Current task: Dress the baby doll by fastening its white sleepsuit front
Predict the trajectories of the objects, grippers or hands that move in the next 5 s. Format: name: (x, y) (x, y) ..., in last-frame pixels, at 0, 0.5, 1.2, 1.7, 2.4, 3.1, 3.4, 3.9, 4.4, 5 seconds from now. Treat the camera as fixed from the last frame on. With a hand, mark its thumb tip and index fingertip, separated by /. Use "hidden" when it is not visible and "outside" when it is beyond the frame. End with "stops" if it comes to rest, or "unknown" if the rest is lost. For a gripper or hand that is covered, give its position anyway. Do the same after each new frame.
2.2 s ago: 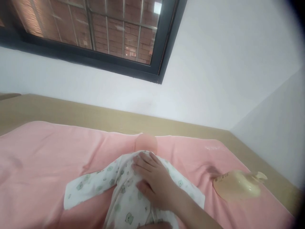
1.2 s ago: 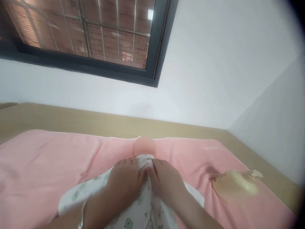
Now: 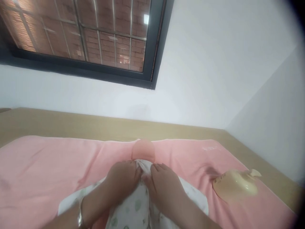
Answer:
baby doll in white patterned sleepsuit: (141, 195) (140, 195) (143, 197) (147, 196) (140, 194) (143, 194) (143, 194) (143, 195) (143, 196) (140, 191)
right hand: (147, 171)/(150, 178) (148, 171)/(150, 177) (148, 169)/(151, 177) (150, 166)/(152, 178) (146, 176)/(151, 178) (148, 165)/(151, 173) (148, 164)/(152, 171) (148, 164)/(152, 170) (148, 164)/(152, 170) (147, 182)/(148, 172)

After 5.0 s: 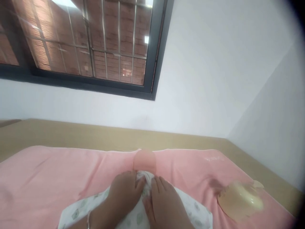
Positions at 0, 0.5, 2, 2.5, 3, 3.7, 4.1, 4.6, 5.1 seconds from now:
baby doll in white patterned sleepsuit: (142, 205) (144, 197) (144, 203) stops
left hand: (141, 177)/(137, 186) (141, 178)/(139, 187) (140, 180)/(139, 187) (141, 177)/(139, 188) (142, 179)/(139, 184) (144, 180)/(141, 186) (143, 180)/(140, 185) (144, 175)/(141, 177) (144, 175)/(140, 177)
right hand: (149, 194)/(149, 184) (146, 193)/(148, 186) (151, 186)/(151, 186) (150, 184)/(152, 187) (151, 182)/(154, 187) (153, 177)/(153, 188) (149, 182)/(152, 188) (153, 173)/(153, 181) (153, 173)/(154, 180)

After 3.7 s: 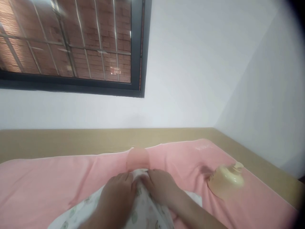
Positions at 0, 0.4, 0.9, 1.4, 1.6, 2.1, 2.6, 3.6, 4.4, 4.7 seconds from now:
baby doll in white patterned sleepsuit: (142, 202) (139, 202) (140, 200) (140, 201) (141, 200) (135, 215) (142, 211) (144, 212) (145, 227) (138, 222)
left hand: (136, 179)/(135, 185) (136, 179)/(134, 184) (137, 173)/(134, 176) (136, 174)/(133, 176) (136, 173)/(133, 176) (136, 173)/(132, 180) (132, 180)/(132, 184) stops
right hand: (145, 174)/(147, 185) (142, 180)/(146, 185) (145, 170)/(147, 178) (145, 170)/(147, 177) (145, 170)/(147, 177) (144, 183)/(145, 184) (144, 175)/(145, 182) (142, 179)/(143, 180) (141, 176)/(147, 182) (137, 187)/(140, 183)

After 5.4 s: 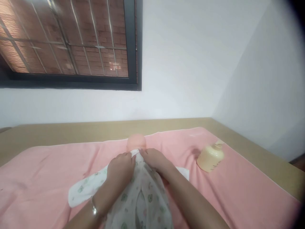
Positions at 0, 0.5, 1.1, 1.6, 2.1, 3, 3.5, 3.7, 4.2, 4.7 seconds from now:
baby doll in white patterned sleepsuit: (140, 184) (140, 184) (137, 184) (137, 185) (137, 185) (124, 197) (126, 197) (127, 189) (128, 185) (130, 186)
right hand: (140, 149)/(143, 159) (140, 149)/(143, 160) (140, 150)/(144, 157) (140, 150)/(144, 156) (140, 150)/(144, 156) (122, 173)/(119, 158) (125, 174)/(121, 157) (127, 172)/(124, 156) (128, 179)/(121, 164) (132, 173)/(128, 155)

